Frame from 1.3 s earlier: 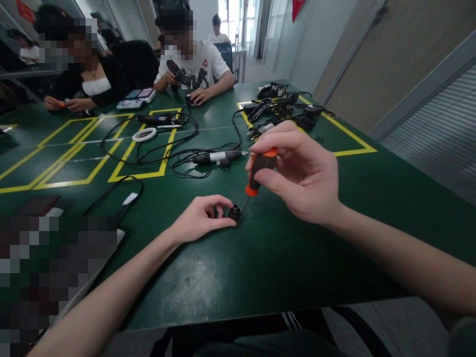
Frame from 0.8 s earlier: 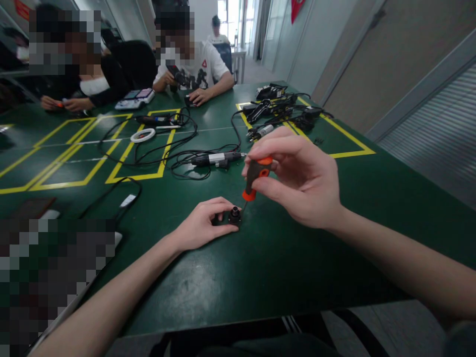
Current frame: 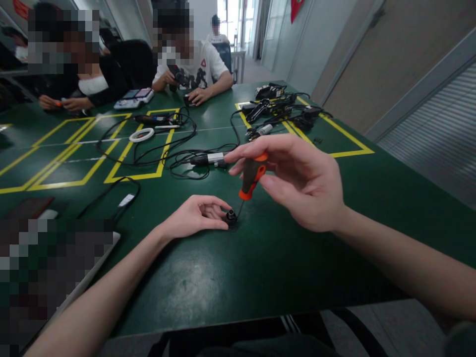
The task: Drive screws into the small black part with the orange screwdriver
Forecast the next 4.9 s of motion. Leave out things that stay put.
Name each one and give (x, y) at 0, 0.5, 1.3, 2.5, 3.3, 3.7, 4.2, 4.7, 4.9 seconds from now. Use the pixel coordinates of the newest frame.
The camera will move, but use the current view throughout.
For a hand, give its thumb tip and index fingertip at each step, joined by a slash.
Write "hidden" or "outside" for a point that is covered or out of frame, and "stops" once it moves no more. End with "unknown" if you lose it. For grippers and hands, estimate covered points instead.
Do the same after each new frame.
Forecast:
left hand: (231, 231)/(232, 213) (236, 231)/(231, 213) (238, 230)/(233, 213) (240, 230)/(239, 216) (230, 232)/(236, 210) (229, 213)/(236, 204) (238, 229)/(237, 217) (237, 229)/(235, 212) (237, 227)/(234, 213)
right hand: (256, 181)/(239, 160) (252, 179)/(234, 159) (252, 183)/(238, 162) (249, 192)/(238, 164) (255, 182)/(230, 160) (255, 182)/(231, 157) (253, 182)/(230, 153) (255, 186)/(228, 158) (247, 194)/(228, 170)

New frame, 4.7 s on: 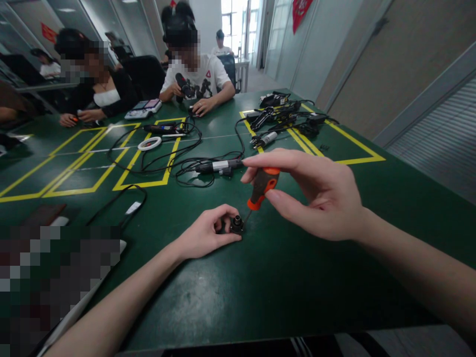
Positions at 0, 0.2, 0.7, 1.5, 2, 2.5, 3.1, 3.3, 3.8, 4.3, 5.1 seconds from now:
orange and black screwdriver: (258, 193) (259, 195) (256, 196) (248, 190) (252, 185) (247, 185) (251, 186) (252, 184) (250, 187) (252, 187) (244, 186)
small black part: (236, 226) (237, 225) (238, 223) (239, 218) stops
left hand: (243, 239)/(240, 220) (243, 237)/(239, 222) (242, 234)/(243, 221) (240, 228)/(240, 215) stops
right hand: (262, 198)/(234, 171) (254, 206)/(235, 183) (248, 214)/(227, 181) (241, 205)/(230, 157) (244, 202)/(240, 202) (244, 210)/(233, 192) (242, 211)/(238, 194) (244, 208)/(236, 195) (242, 209)/(242, 191) (240, 207)/(244, 188) (237, 200)/(237, 168)

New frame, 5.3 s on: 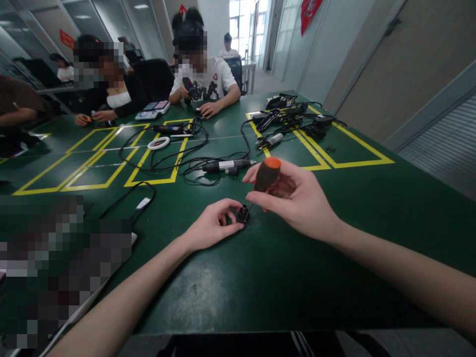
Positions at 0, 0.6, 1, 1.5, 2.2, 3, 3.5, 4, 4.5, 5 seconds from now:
orange and black screwdriver: (263, 183) (255, 187) (261, 180) (263, 188) (264, 187) (260, 190) (264, 189) (267, 192) (268, 189) (267, 188)
small black part: (243, 215) (243, 215) (243, 214) (242, 218) (239, 224) (240, 227) (241, 228) (240, 229) (242, 219) (242, 219)
left hand: (245, 226)/(244, 214) (245, 226)/(243, 214) (245, 225)/(244, 212) (248, 230)/(241, 215) (241, 236)/(243, 215) (240, 228)/(242, 219) (238, 232)/(244, 222) (239, 246)/(240, 223) (242, 234)/(242, 215) (248, 232)/(248, 216)
right hand: (242, 200)/(251, 184) (246, 202)/(248, 186) (256, 195)/(253, 152) (257, 193)/(245, 169) (269, 181)/(258, 162) (258, 194)/(246, 173) (258, 194)/(250, 174) (269, 193)/(261, 179) (274, 183)/(255, 173) (276, 182)/(263, 171)

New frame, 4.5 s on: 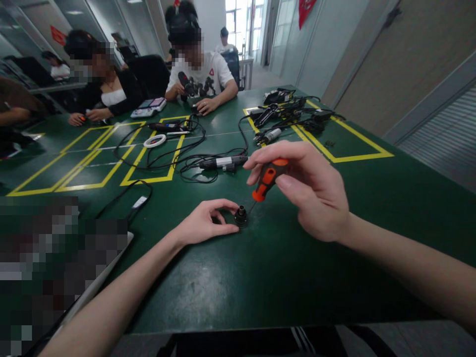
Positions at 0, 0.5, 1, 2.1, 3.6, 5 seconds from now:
orange and black screwdriver: (264, 184) (263, 183) (257, 178) (248, 173) (246, 167) (249, 174)
small black part: (240, 216) (241, 216) (245, 208) (251, 210) (250, 205) (250, 211)
left hand: (240, 231)/(240, 212) (246, 229)/(246, 213) (239, 214)/(242, 196) (250, 176)/(262, 134) (264, 153)/(275, 154) (270, 175)/(270, 166)
right hand: (271, 177)/(251, 168) (273, 176)/(259, 166) (251, 191)/(238, 150) (248, 179)/(230, 175) (250, 214)/(244, 206) (250, 218)/(243, 206)

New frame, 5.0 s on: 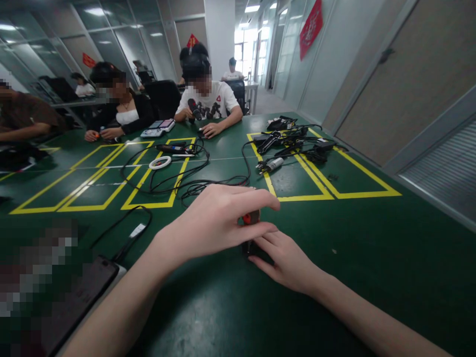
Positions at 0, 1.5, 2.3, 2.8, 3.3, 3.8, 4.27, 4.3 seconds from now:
orange and black screwdriver: (251, 220) (258, 217) (256, 215) (256, 210) (248, 209) (252, 220) (249, 210) (250, 211)
left hand: (273, 225)/(273, 215) (267, 221)/(283, 211) (267, 208)/(283, 207) (274, 216)/(288, 203) (293, 193)/(273, 207) (276, 201)/(261, 209) (267, 176)/(268, 199) (265, 176)/(266, 200)
right hand: (251, 255)/(244, 241) (254, 247)/(251, 241) (255, 248)/(248, 231) (257, 247)/(247, 233) (256, 250)/(247, 229) (259, 250)/(250, 235) (256, 247)/(251, 236) (256, 246)/(251, 237)

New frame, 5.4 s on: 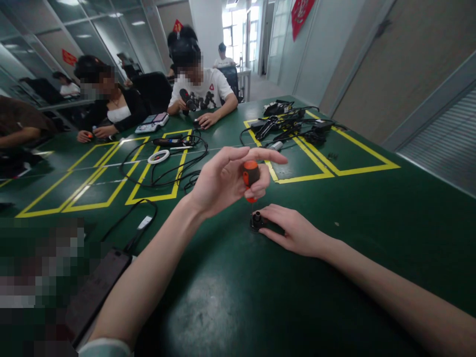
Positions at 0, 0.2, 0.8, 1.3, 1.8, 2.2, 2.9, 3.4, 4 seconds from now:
orange and black screwdriver: (251, 185) (256, 192) (254, 191) (261, 192) (262, 197) (255, 190) (258, 192) (252, 191) (250, 192)
left hand: (265, 149)/(270, 176) (279, 171)/(268, 181) (277, 169)/(264, 175) (278, 176)/(272, 180) (281, 171)/(285, 188) (278, 163)/(282, 169) (274, 159)/(283, 182) (276, 158)/(275, 176) (287, 157)/(270, 178)

